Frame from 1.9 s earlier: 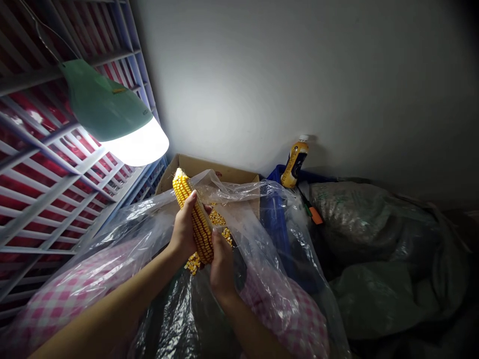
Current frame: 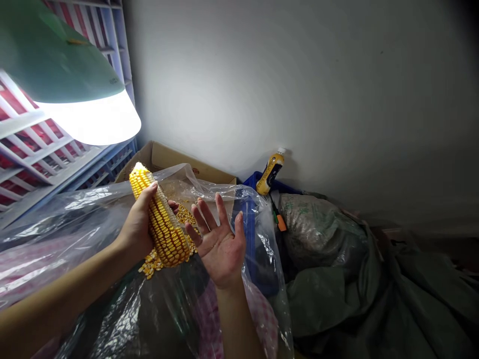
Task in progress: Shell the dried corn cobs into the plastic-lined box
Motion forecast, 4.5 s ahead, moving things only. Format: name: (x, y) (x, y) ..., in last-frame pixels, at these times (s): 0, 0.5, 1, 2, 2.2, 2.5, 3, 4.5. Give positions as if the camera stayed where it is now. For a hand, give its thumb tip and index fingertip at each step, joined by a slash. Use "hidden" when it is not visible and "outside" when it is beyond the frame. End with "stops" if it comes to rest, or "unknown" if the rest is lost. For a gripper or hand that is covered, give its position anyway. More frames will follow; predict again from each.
left hand: (159, 187)/(171, 197) (162, 188)/(170, 198) (163, 190)/(171, 200) (167, 193)/(175, 202) stops

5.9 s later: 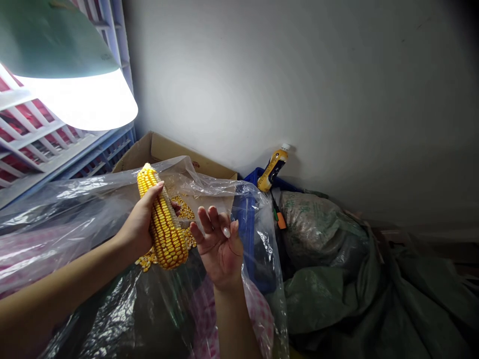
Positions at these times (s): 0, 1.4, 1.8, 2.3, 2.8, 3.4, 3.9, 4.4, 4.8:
yellow dried corn cob: (162, 217) (161, 219) (161, 218) (161, 219) (165, 212) (170, 218) (155, 202) (148, 198) (150, 195)
left hand: (167, 187)/(171, 195) (164, 185)/(173, 200) (164, 184)/(174, 203) (174, 191)/(178, 209) (180, 193)/(180, 205) (189, 206)/(185, 217) (162, 179)/(170, 198) (154, 175)/(165, 191) (154, 174)/(165, 191)
right hand: (235, 220)/(223, 226) (221, 220)/(205, 221) (187, 220)/(163, 225) (182, 219)/(162, 230) unknown

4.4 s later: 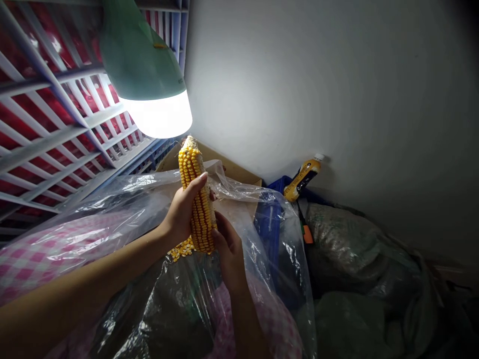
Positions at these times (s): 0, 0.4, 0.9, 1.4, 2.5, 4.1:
right hand: (214, 229)/(212, 210) (214, 229)/(213, 210) (215, 228)/(212, 212) (216, 229)/(210, 210) (207, 228)/(201, 231) unknown

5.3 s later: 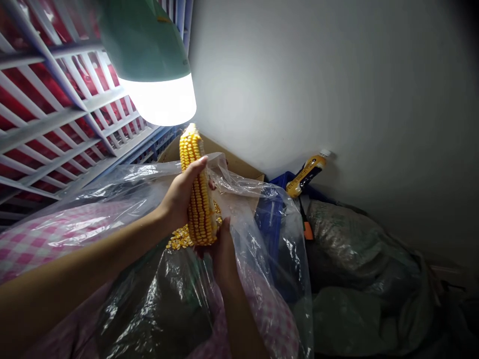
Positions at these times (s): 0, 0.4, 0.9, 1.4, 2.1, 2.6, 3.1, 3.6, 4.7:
yellow dried corn cob: (198, 186) (192, 187) (196, 190) (198, 194) (205, 203) (193, 190) stops
left hand: (204, 162)/(211, 176) (192, 157)/(196, 167) (197, 161)/(203, 170) (207, 167)/(209, 177) (218, 175)/(220, 193) (196, 157)/(202, 175) (202, 161)/(208, 182) stops
right hand: (229, 218)/(201, 232) (217, 223)/(206, 237) (234, 217)/(209, 234) (218, 220)/(206, 233) (219, 215)/(201, 224) (207, 222)/(199, 218) unknown

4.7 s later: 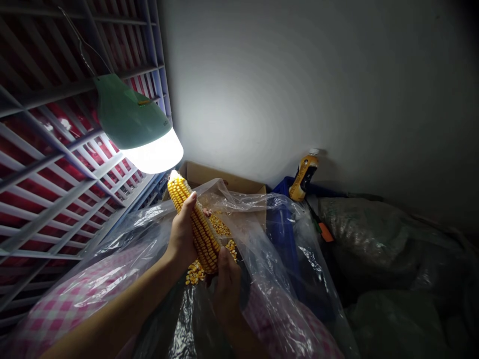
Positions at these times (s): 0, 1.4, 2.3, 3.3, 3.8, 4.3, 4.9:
yellow dried corn cob: (195, 224) (204, 228) (198, 224) (205, 229) (205, 225) (210, 235) (216, 239)
left hand: (197, 196)/(205, 212) (205, 198)/(213, 209) (195, 194)/(201, 203) (209, 202)/(217, 218) (214, 204)/(217, 216) (218, 209)/(221, 223) (224, 217)/(232, 227)
right hand: (224, 249)/(213, 268) (235, 240)/(207, 251) (232, 244)/(212, 263) (213, 248)/(207, 245) (226, 241)/(209, 242) (222, 245)/(211, 250) (223, 241)/(215, 238)

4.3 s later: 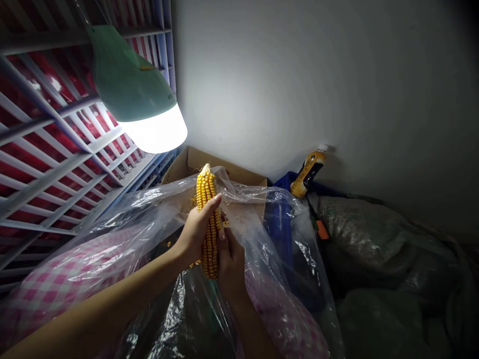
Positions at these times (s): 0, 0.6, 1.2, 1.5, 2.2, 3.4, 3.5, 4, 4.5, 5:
yellow dried corn cob: (210, 222) (215, 226) (217, 224) (219, 230) (212, 239) (214, 242) (214, 245) (217, 250) (219, 247) (218, 255)
left hand: (220, 197)/(222, 211) (226, 206)/(233, 216) (229, 206)/(236, 215) (228, 202)/(232, 206) (223, 204)/(226, 216) (227, 204)/(232, 213) (226, 205)/(233, 216) (226, 207)/(235, 217) (223, 205)/(237, 214) (223, 210)/(237, 224)
right hand: (221, 233)/(210, 237) (222, 229)/(214, 225) (241, 222)/(220, 219) (221, 227)/(219, 225) (221, 233)/(212, 232) (222, 228)/(213, 234) (223, 228)/(213, 234) (238, 226)/(216, 229) (223, 228)/(220, 213) (227, 231)/(217, 223)

